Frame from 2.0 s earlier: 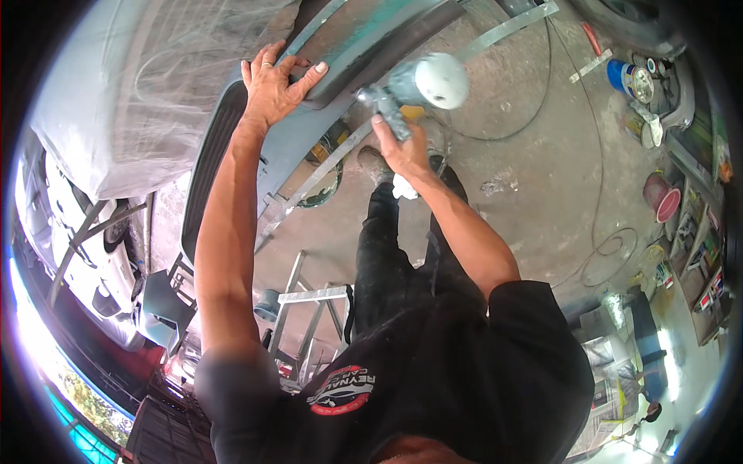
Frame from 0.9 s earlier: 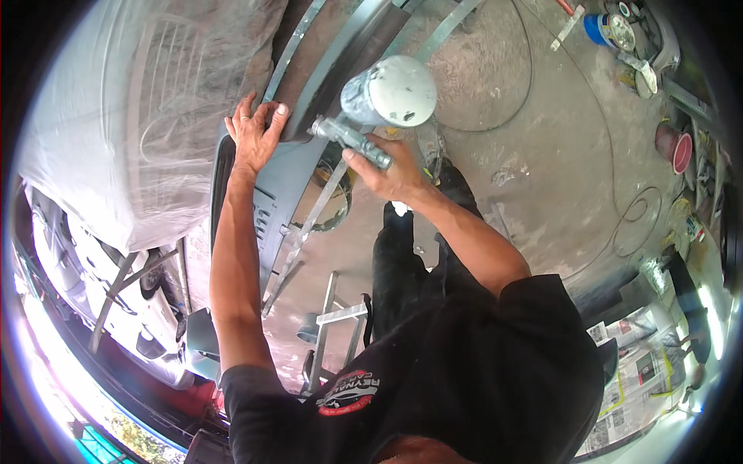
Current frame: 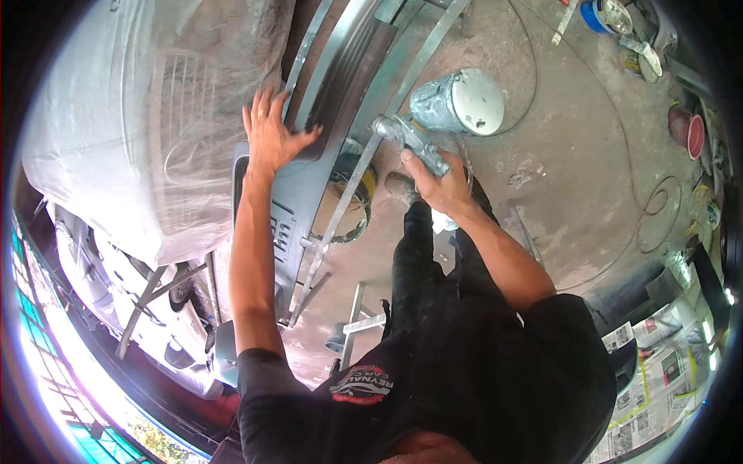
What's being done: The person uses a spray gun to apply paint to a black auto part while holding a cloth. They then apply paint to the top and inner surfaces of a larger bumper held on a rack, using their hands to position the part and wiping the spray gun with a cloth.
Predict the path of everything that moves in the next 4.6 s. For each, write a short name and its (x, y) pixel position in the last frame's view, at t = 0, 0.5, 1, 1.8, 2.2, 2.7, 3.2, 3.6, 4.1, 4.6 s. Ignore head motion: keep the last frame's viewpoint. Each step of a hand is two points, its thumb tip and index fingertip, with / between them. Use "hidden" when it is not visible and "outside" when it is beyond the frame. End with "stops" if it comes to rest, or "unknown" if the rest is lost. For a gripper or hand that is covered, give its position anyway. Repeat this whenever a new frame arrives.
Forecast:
paint spray gun with white-lidded cup: (434, 116) (407, 85) (377, 112) (379, 118) (364, 155) (319, 172) (310, 165) (300, 168) (277, 174) (267, 191)
large dark gray bumper: (297, 176) (299, 190) (300, 190) (305, 188) (290, 197) (294, 213) stops
left hand: (317, 126)/(284, 87) (312, 156)/(278, 117) (311, 155)/(277, 117) (309, 154)/(275, 114) (326, 164)/(278, 162) (437, 270)/(419, 276) (408, 263)/(393, 274) (397, 262)/(393, 270) stops
right hand: (405, 153)/(409, 165) (384, 114)/(398, 108) (374, 139)/(383, 134) (367, 151)/(372, 147) (360, 189)/(364, 179) (325, 199)/(330, 187) (312, 195)/(327, 181) (304, 197)/(322, 183) (285, 196)/(303, 190) (277, 210)/(293, 205)

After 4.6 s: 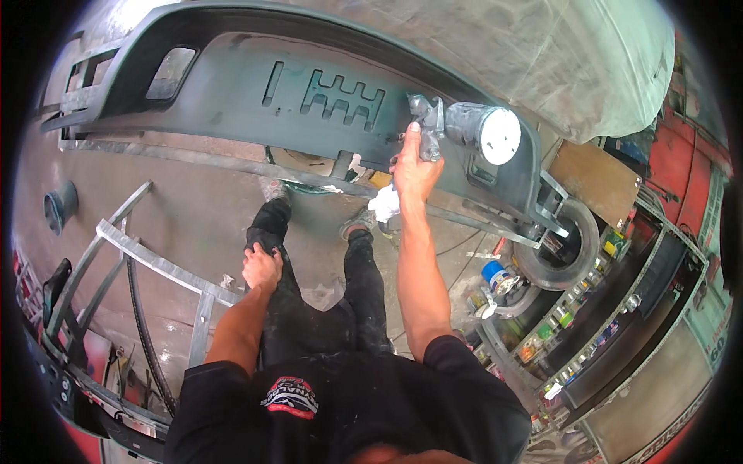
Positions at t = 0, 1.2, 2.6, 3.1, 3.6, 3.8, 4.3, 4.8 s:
paint spray gun with white-lidded cup: (457, 125) (377, 84) (271, 72) (288, 107) (296, 109) (279, 78) (230, 70) (205, 92)
large dark gray bumper: (342, 102) (342, 102) (342, 102) (352, 147) (354, 148) (350, 112) (336, 98) (336, 98)
left hand: (275, 248)/(258, 248) (275, 247)/(259, 248) (159, 95)/(129, 46) (178, 32)/(173, 14) (196, 38)/outside (182, 34)/outside (135, 55)/(132, 54) (139, 49)/(134, 47)
right hand: (413, 122)/(406, 137) (324, 96)/(327, 112) (222, 115)/(235, 129) (240, 148)/(247, 158) (248, 150)/(256, 159) (236, 122)/(250, 134) (199, 109)/(219, 116) (188, 134)/(204, 140)

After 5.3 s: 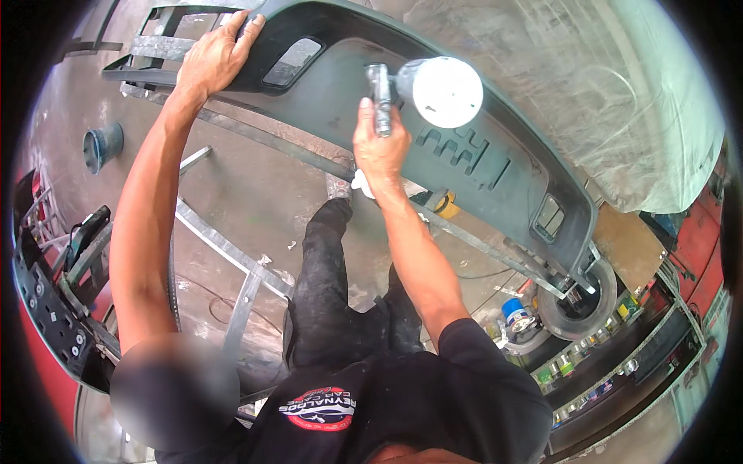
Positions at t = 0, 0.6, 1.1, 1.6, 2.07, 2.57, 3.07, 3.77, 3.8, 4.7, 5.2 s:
paint spray gun with white-lidded cup: (413, 90) (410, 85) (373, 74) (333, 77) (307, 94) (375, 84) (483, 147) (526, 193) (530, 197) (519, 269) (532, 235)
large dark gray bumper: (447, 142) (445, 141) (445, 134) (438, 132) (437, 131) (447, 137) (436, 126) (441, 137) (442, 136) (422, 129) (418, 127)
left hand: (256, 19)/(244, 11) (255, 19)/(240, 13) (255, 19)/(243, 12) (255, 21)/(239, 19) (255, 21)/(238, 17) (250, 20)/(239, 10) (242, 20)/(233, 11) (209, 30)/(213, 12) (208, 28)/(210, 12) (205, 25)/(197, 12) (184, 38)/(208, 17)
right hand: (365, 99)/(371, 107) (361, 95)/(368, 109) (332, 95)/(343, 109) (305, 113)/(317, 121) (285, 132)/(299, 135) (330, 105)/(341, 106) (436, 129)/(428, 136) (497, 170)/(483, 173) (502, 173)/(488, 177) (502, 247)/(496, 250) (507, 225)/(497, 231)

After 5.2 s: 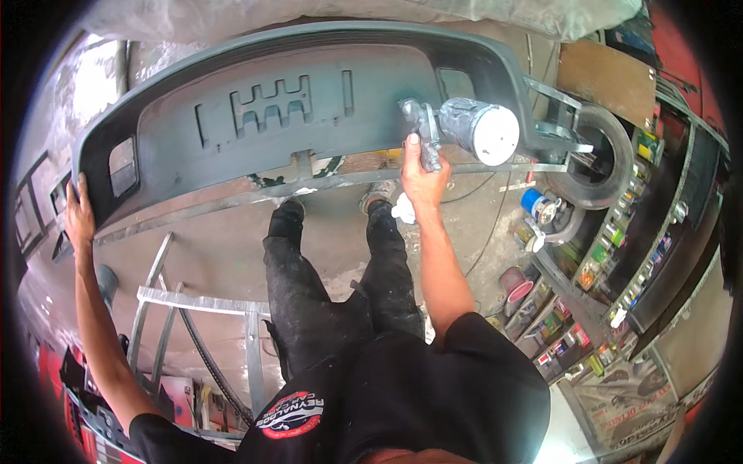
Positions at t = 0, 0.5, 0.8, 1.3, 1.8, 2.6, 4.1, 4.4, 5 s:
paint spray gun with white-lidded cup: (455, 128) (391, 106) (380, 100) (315, 109) (274, 107) (321, 98) (406, 130) (243, 131) (476, 127)
large dark gray bumper: (273, 107) (283, 103) (286, 102) (276, 101) (262, 90) (268, 105) (291, 107) (316, 107) (281, 104)
left hand: (79, 193)/(80, 168) (82, 188)/(83, 165) (79, 192)/(81, 163) (84, 186)/(88, 159) (87, 181)/(88, 158) (91, 171)/(80, 161) (86, 176)/(72, 174) (79, 187)/(80, 164) (80, 188)/(81, 165)
right hand: (413, 135)/(412, 148) (342, 134)/(352, 146) (328, 136)/(336, 149) (287, 150)/(301, 155) (240, 149)/(255, 153) (263, 124)/(272, 133) (350, 128)/(342, 139) (224, 173)/(238, 168) (426, 117)/(417, 126)

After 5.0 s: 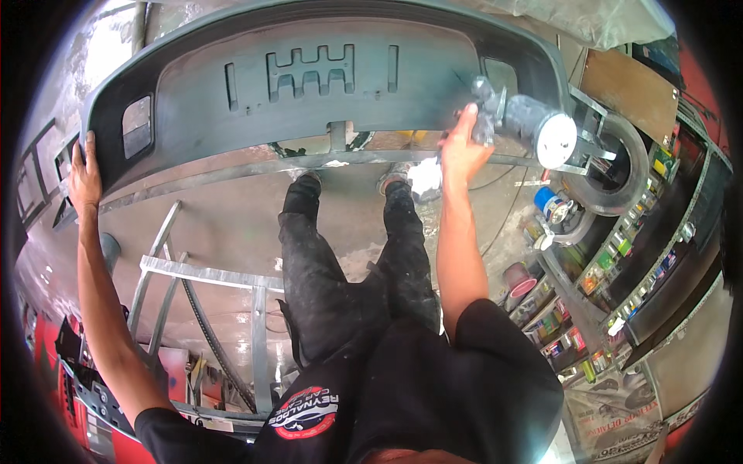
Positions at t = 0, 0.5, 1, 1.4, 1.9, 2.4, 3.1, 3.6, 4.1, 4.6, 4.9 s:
paint spray gun with white-lidded cup: (517, 121) (501, 91) (482, 80) (359, 57) (331, 52) (273, 55) (204, 84) (339, 81) (322, 90) (349, 83) (481, 132)
large dark gray bumper: (311, 75) (309, 76) (308, 76) (294, 80) (283, 82) (323, 88) (294, 79) (274, 88) (271, 72) (282, 65) (315, 70)
left hand: (90, 150)/(93, 125) (84, 156)/(90, 126) (85, 154)/(89, 128) (95, 141)/(89, 125) (99, 135)/(91, 122) (102, 128)/(90, 123) (111, 120)/(102, 122) (106, 130)/(97, 132) (110, 129)/(92, 112) (154, 73)/(150, 44) (134, 78)/(128, 51)
right hand: (469, 103)/(457, 111) (455, 79)/(445, 91) (431, 74)/(420, 88) (307, 80)/(314, 92) (276, 82)/(284, 92) (224, 89)/(234, 96) (175, 118)/(190, 121) (286, 89)/(281, 102) (266, 84)/(261, 97) (295, 76)/(299, 80) (446, 103)/(430, 109)

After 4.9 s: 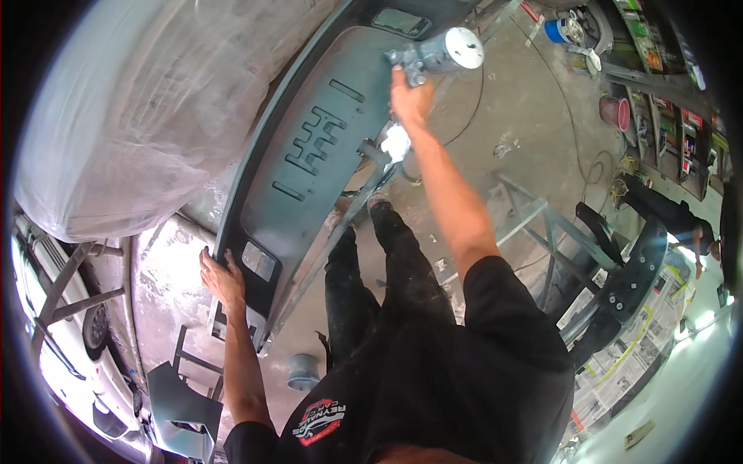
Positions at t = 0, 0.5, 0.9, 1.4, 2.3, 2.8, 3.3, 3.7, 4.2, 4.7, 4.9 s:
paint spray gun with white-lidded cup: (432, 57) (440, 53) (445, 52) (442, 52) (398, 30) (384, 33) (403, 29) (371, 41) (365, 52) (408, 35) (383, 51)
right hand: (393, 70)/(394, 82) (412, 64)/(411, 73) (407, 63)/(404, 81) (409, 69)/(408, 84) (372, 51)/(372, 67) (360, 57)/(363, 72) (365, 51)/(370, 68) (354, 64)/(359, 84) (338, 82)/(346, 98) (364, 54)/(365, 65) (353, 75)/(356, 84)

